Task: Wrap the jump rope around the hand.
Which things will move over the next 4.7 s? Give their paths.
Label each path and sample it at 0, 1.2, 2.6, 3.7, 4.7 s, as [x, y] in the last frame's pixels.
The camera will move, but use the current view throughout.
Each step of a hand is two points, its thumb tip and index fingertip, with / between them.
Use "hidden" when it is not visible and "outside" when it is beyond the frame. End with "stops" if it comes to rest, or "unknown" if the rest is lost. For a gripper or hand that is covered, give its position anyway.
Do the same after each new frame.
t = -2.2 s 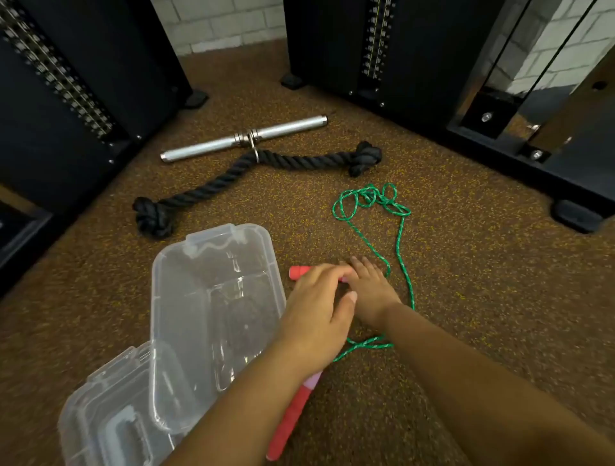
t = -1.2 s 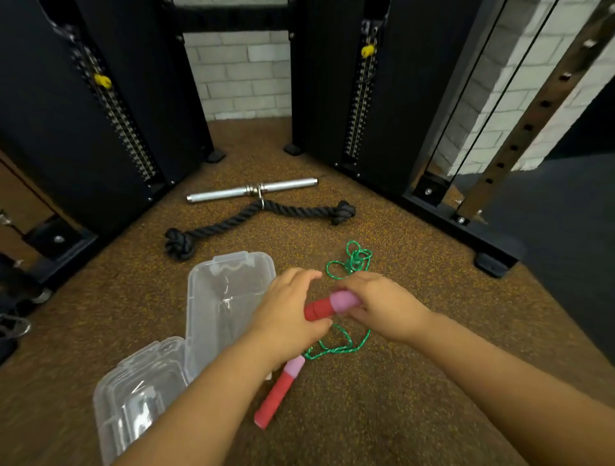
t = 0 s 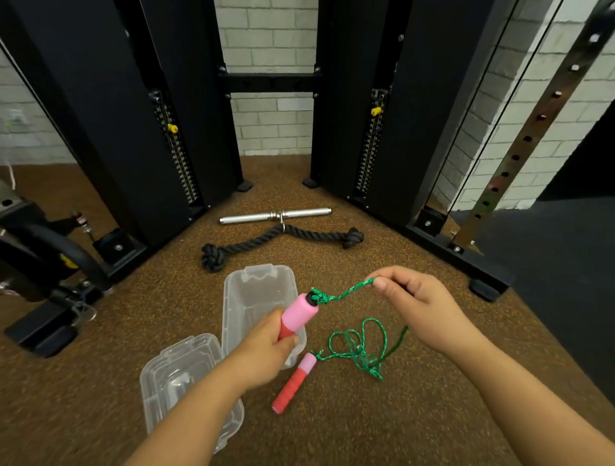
green jump rope with red and pink handles: [325, 317] [329, 348] [316, 370] [292, 344] [296, 344]
left hand: [297, 331]/[300, 320] [347, 298]/[374, 346] [354, 328]/[341, 376] [281, 261]/[333, 325] [331, 291]/[316, 324]
right hand: [373, 282]/[364, 287] [340, 303]/[326, 301] [328, 290]/[339, 306] [307, 321]/[312, 340] [323, 316]/[324, 322]

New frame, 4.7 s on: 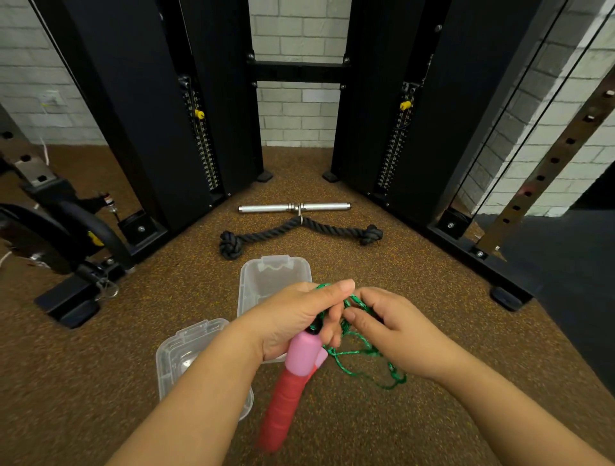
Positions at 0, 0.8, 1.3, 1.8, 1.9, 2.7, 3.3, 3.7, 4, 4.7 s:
green jump rope with red and pink handles: [319, 336] [313, 310] [315, 313] [332, 322] [328, 322] [314, 300] [311, 321] [303, 312] [314, 318] [295, 305]
left hand: [356, 286]/[338, 318] [324, 261]/[347, 248] [320, 262]/[332, 245] [354, 308]/[357, 332] [346, 292]/[345, 320] [303, 258]/[300, 281] [329, 275]/[320, 301] [313, 258]/[345, 266] [321, 270]/[344, 272] [294, 243]/[289, 271]
right hand: [345, 310]/[344, 317] [354, 301]/[338, 310] [323, 335]/[343, 362] [359, 284]/[368, 294] [353, 295]/[362, 291] [407, 273]/[397, 257] [374, 276]/[357, 288] [325, 331]/[335, 340] [321, 326]/[329, 343] [364, 290]/[347, 293]

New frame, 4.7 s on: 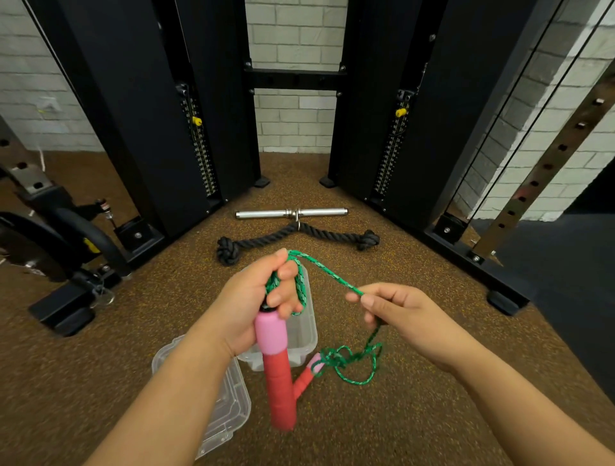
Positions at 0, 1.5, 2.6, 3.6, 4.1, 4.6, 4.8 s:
green jump rope with red and pink handles: [293, 312] [297, 325] [288, 312] [310, 314] [323, 317] [320, 308] [318, 303]
left hand: [292, 251]/[287, 279] [311, 264]/[306, 292] [287, 241]/[288, 268] [327, 268]/[361, 286] [328, 271]/[350, 295] [331, 298]/[329, 319] [327, 285]/[327, 308]
right hand: [362, 297]/[345, 300] [357, 290]/[330, 307] [367, 320]/[355, 305] [333, 318]/[331, 331] [333, 317]/[338, 332] [359, 312]/[341, 309] [359, 306]/[344, 290]

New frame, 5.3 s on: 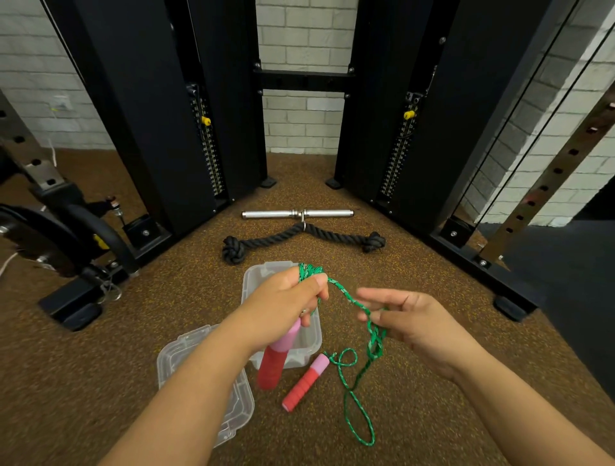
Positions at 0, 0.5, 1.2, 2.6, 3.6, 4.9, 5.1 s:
green jump rope with red and pink handles: [312, 303] [322, 305] [324, 314] [322, 316] [325, 319] [337, 327] [329, 323]
left hand: [324, 275]/[326, 299] [336, 285]/[335, 308] [345, 296]/[365, 303] [330, 261]/[353, 273] [343, 283]/[353, 309] [353, 284]/[351, 323] [332, 264]/[334, 300]
right hand: [369, 321]/[353, 297] [354, 323]/[344, 291] [354, 307]/[348, 301] [344, 308]/[337, 326] [367, 279]/[360, 306] [366, 281]/[366, 313] [360, 291]/[356, 318]

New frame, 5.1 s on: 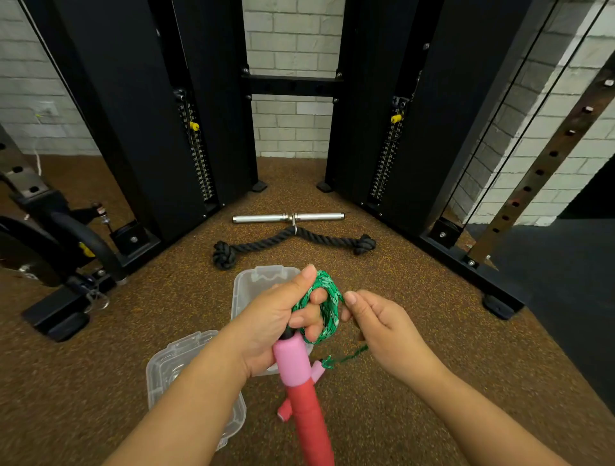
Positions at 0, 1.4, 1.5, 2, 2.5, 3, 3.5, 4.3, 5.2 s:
green jump rope with red and pink handles: [315, 327] [312, 323] [310, 320] [280, 290] [315, 310] [319, 323] [286, 288] [315, 337] [323, 349]
left hand: [318, 267]/[319, 304] [329, 283]/[320, 310] [323, 273]/[314, 303] [264, 242]/[304, 248] [311, 270]/[338, 320] [336, 280]/[332, 310] [267, 240]/[304, 241] [321, 269]/[334, 351] [348, 332]/[341, 325]
right hand: [346, 294]/[343, 321] [349, 290]/[339, 304] [349, 288]/[337, 301] [322, 329]/[320, 348] [326, 308]/[330, 323] [354, 283]/[348, 303] [341, 314]/[336, 336] [336, 323]/[342, 322] [326, 345]/[313, 322]

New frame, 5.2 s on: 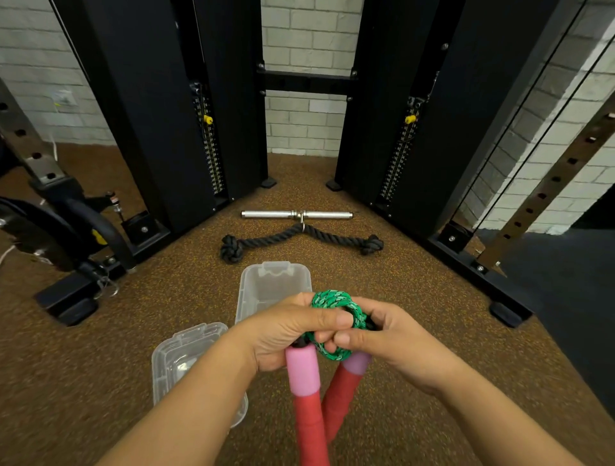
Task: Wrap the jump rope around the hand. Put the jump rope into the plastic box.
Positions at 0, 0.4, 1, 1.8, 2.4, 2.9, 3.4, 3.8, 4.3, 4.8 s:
green jump rope with red and pink handles: [332, 346] [333, 335] [344, 314] [309, 306] [284, 280] [284, 308] [283, 316] [277, 312] [280, 319] [280, 319]
left hand: [358, 330]/[350, 323] [350, 330]/[355, 319] [333, 291]/[347, 282] [294, 283]/[302, 276] [280, 261]/[280, 261] [282, 292]/[279, 293] [275, 302]/[270, 299] [289, 312]/[284, 296] [280, 293]/[281, 277] [203, 372]/[196, 348]
right hand: [334, 341]/[322, 318] [344, 323]/[330, 306] [350, 301]/[343, 279] [315, 384]/[303, 351] [272, 322]/[283, 307] [279, 327]/[294, 317] [283, 348]/[286, 322] [275, 348]/[285, 340] [269, 322]/[271, 313] [200, 385]/[188, 363]

